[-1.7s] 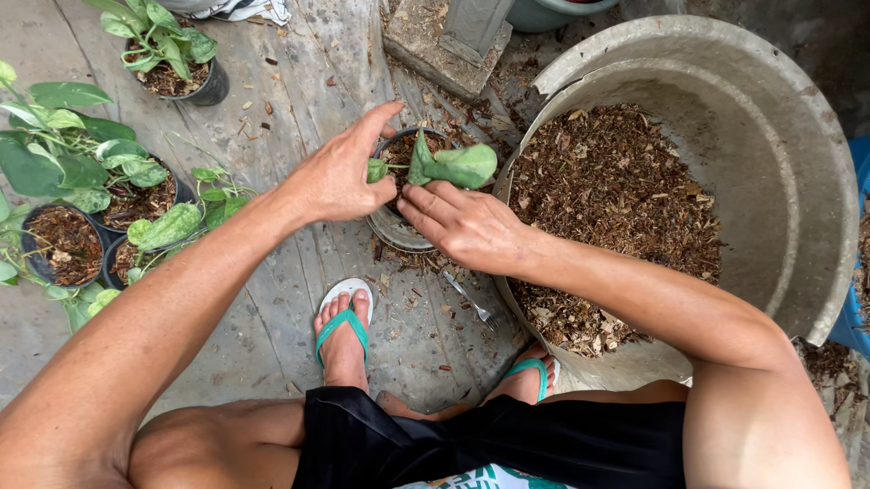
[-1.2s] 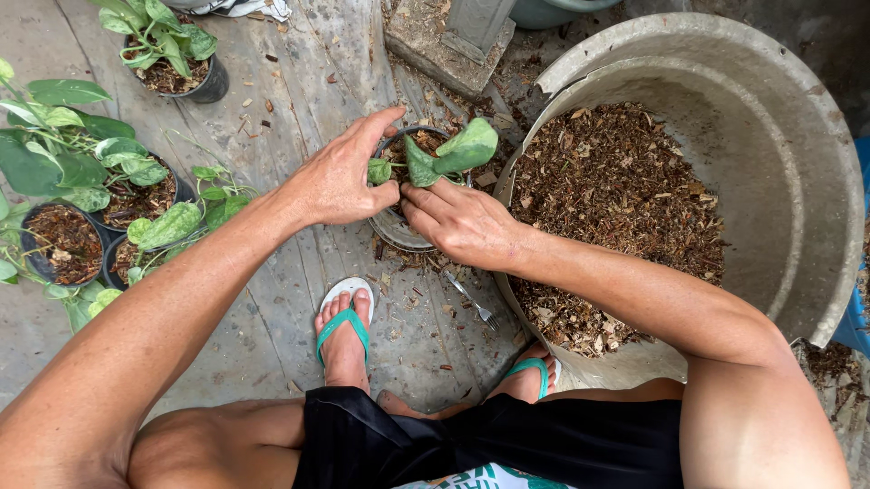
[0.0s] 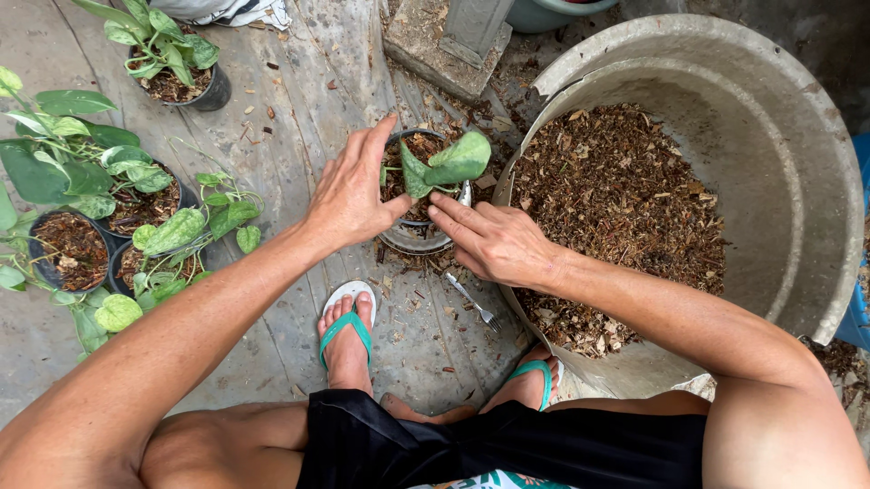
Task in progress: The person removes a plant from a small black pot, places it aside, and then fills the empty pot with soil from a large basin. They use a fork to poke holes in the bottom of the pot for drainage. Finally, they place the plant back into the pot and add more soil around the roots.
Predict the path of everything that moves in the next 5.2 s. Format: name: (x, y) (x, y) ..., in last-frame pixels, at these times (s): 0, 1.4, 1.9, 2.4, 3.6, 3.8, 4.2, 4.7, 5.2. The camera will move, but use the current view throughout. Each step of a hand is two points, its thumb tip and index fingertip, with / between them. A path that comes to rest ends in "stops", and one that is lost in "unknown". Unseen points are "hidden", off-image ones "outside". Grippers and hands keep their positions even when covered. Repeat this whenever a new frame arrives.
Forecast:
small black pot with broad-leaved cutting: (416, 173) (305, 56) (292, 46) (316, 14) stops
small black plastic pot: (71, 251) (71, 251) (71, 251) (71, 251) (71, 251) (69, 252) outside outside (815, 180)
trailing green leafy plant: (30, 278) (30, 278) (30, 278) (30, 278) (30, 278) (23, 266) outside outside outside
left hand: (409, 202)/(387, 113) (266, 70)/(258, 69) (265, 56)/(260, 62) (307, 74)/(290, 68) (94, 285)/(111, 283) (96, 279)/(102, 278) outside/(7, 316) outside (642, 127)/(646, 159)
right hand: (466, 253)/(438, 210) (431, 104)/(427, 90) (531, 119)/(524, 116) (626, 84)/(626, 79) (643, 213)/(655, 195) (651, 224)/(666, 202) (656, 230)/(673, 206) (667, 209)/(675, 180) outside

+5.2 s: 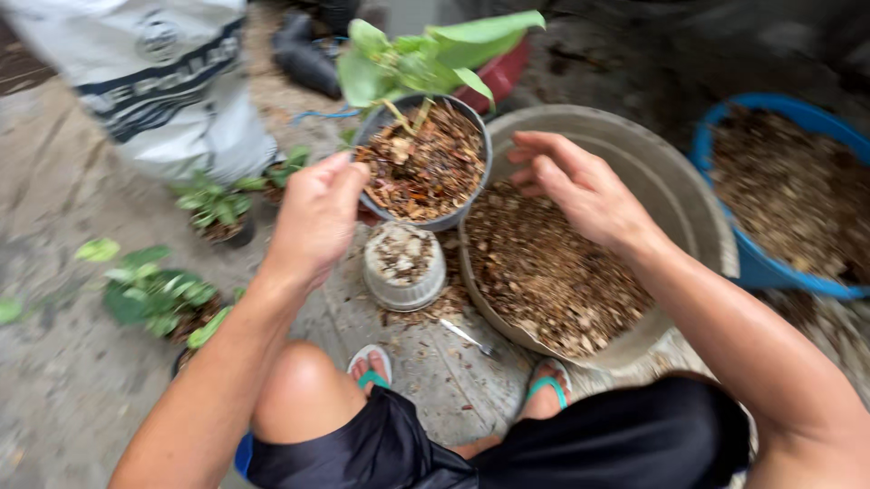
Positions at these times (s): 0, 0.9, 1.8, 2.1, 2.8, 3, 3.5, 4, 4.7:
small black plastic pot: (421, 160) (638, 242) (596, 221) (580, 207) (610, 215) (614, 193) (599, 122) (588, 120) (597, 147)
trailing green leafy plant: (415, 61) (685, 177) (679, 194) (724, 227) (730, 248) (736, 244) (731, 243) (724, 244) (715, 239)
left hand: (365, 165)/(382, 178) (637, 218)/(634, 196) (620, 229)/(580, 168) (585, 237)/(591, 169) (581, 251)/(635, 262) (587, 230)/(643, 236) (577, 165)/(631, 158) (574, 153)/(620, 145) (595, 172)/(591, 124)
right hand: (536, 159)/(515, 138) (665, 207)/(660, 200) (672, 214)/(672, 217) (704, 239)/(704, 241) (718, 262)/(719, 267) (722, 262)/(727, 265) (723, 264)/(724, 268) (719, 264)/(720, 271) (708, 259)/(711, 262)

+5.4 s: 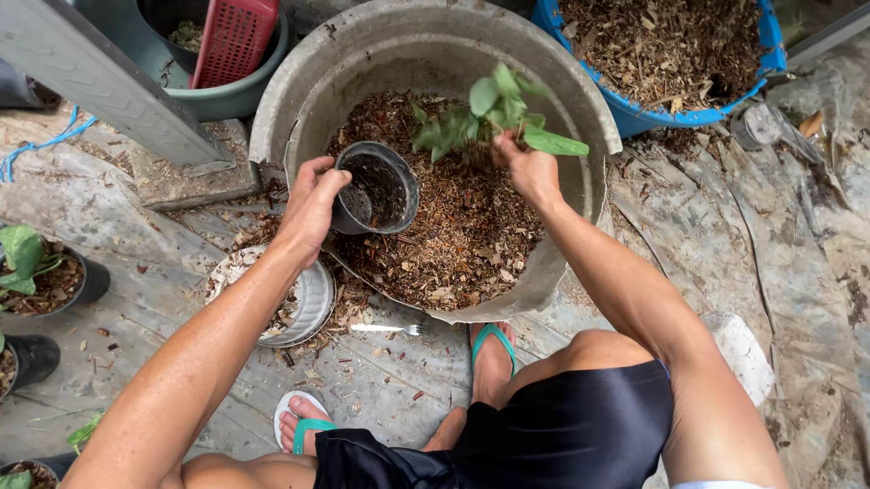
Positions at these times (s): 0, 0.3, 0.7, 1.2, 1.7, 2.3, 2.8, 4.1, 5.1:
small black plastic pot: (371, 189) (380, 198) (380, 201) (409, 164) (388, 199) (401, 192) (400, 187) (392, 250) (410, 290)
trailing green leafy plant: (496, 115) (511, 118) (521, 144) (534, 208) stops
left hand: (349, 179)/(331, 160) (353, 184)/(336, 167) (341, 190)/(338, 160) (375, 164)/(364, 129) (361, 186)/(361, 163) (408, 237)/(370, 174) (400, 222)/(367, 164) (356, 216)/(373, 229) (381, 218)/(417, 235)
right hand: (497, 144)/(500, 148) (512, 138)/(513, 144) (524, 173)/(535, 188) (435, 185)/(450, 130) (460, 141)/(456, 115) (442, 210)/(433, 194) (444, 187)/(444, 176) (408, 207)/(430, 206) (369, 255)/(383, 208)

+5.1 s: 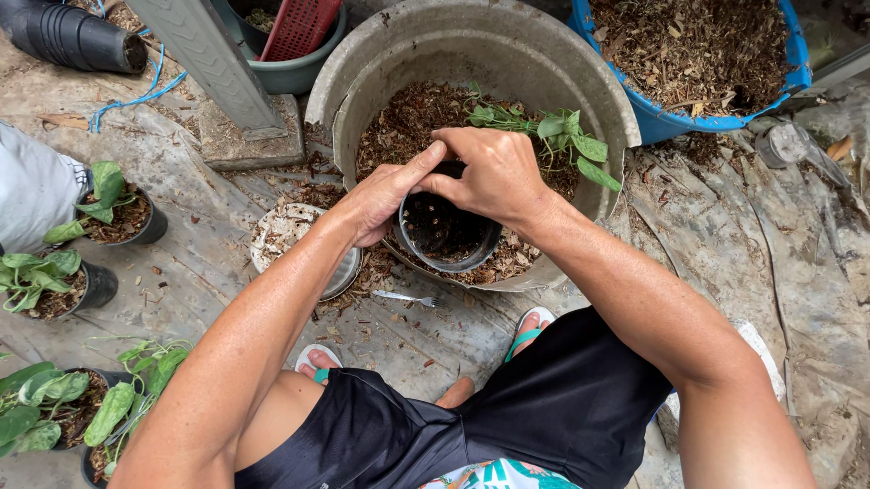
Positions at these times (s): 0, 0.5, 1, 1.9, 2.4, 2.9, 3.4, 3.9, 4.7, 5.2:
small black plastic pot: (447, 220) (425, 129) (413, 117) (415, 112) (411, 146) (405, 152) (427, 152) (425, 149) (428, 164) (416, 146)
left hand: (433, 147)/(456, 180) (397, 130)/(388, 71) (386, 124)/(376, 57) (390, 122)/(375, 52) (383, 137)/(390, 100) (392, 140)/(384, 102) (411, 157)/(411, 98) (416, 151)/(402, 86) (414, 118)/(414, 133) (390, 113)/(396, 99)
right hand: (418, 180)/(434, 140) (439, 178)/(405, 146) (443, 204)/(407, 175) (442, 192)/(410, 173) (463, 171)/(443, 149) (465, 196)/(435, 169) (476, 196)/(450, 123) (421, 253)/(397, 191) (441, 194)/(463, 108) (432, 171)/(433, 145)

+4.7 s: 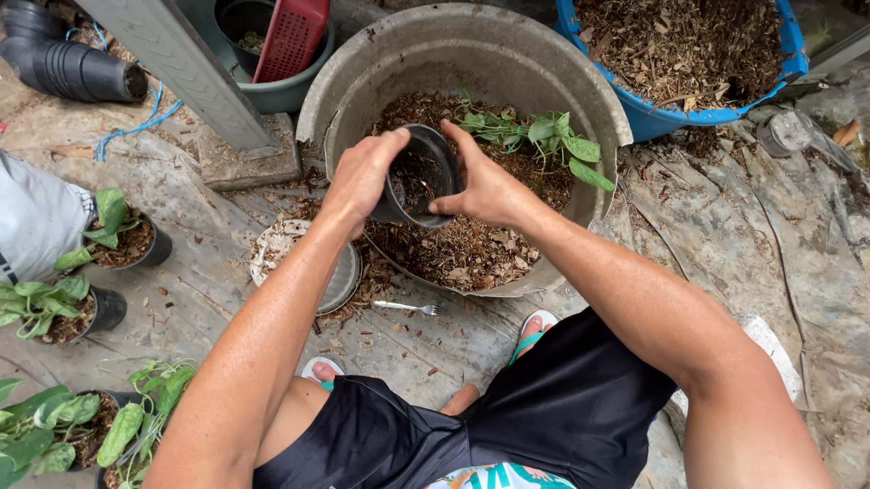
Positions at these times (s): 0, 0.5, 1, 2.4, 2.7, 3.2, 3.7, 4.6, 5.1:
small black plastic pot: (416, 177) (402, 160) (415, 182) (410, 172) (407, 174) (413, 181) (410, 179) (359, 182) (389, 178)
left hand: (397, 133)/(401, 146) (370, 131)/(379, 116) (382, 143)/(418, 171) (359, 125)/(391, 130) (365, 127)/(405, 165) (372, 133)/(412, 174) (361, 133)/(407, 159) (304, 135)/(344, 147) (330, 143)/(375, 125)
right hand: (430, 205)/(447, 119) (420, 184)/(421, 157) (424, 169)/(433, 109) (422, 174)/(437, 130) (425, 146)/(453, 137) (421, 164)/(431, 111) (424, 165)/(448, 114) (461, 137)/(451, 123) (392, 183)/(368, 161)

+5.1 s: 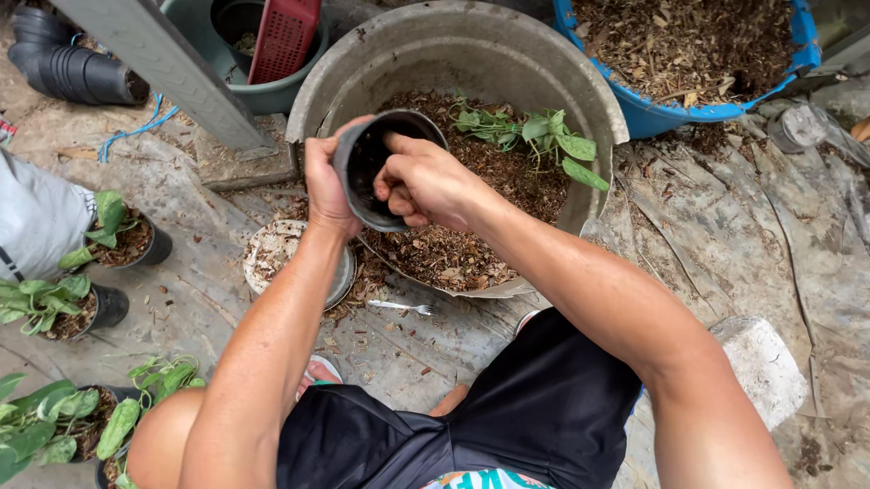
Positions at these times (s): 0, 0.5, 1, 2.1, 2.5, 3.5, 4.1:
small black plastic pot: (387, 168) (407, 179) (397, 190) (421, 200) (411, 183) (418, 178) (355, 144)
left hand: (328, 133)/(374, 115) (346, 138)/(392, 121) (347, 150)/(387, 135) (389, 158)/(406, 175) (368, 147)/(391, 137) (375, 150)/(392, 127) (300, 155)/(324, 141)
right hand: (389, 174)/(365, 151) (386, 201)/(364, 201) (415, 231)/(391, 211) (449, 218)/(459, 215) (421, 201)/(412, 194) (408, 176)/(396, 162) (470, 89)/(473, 82)

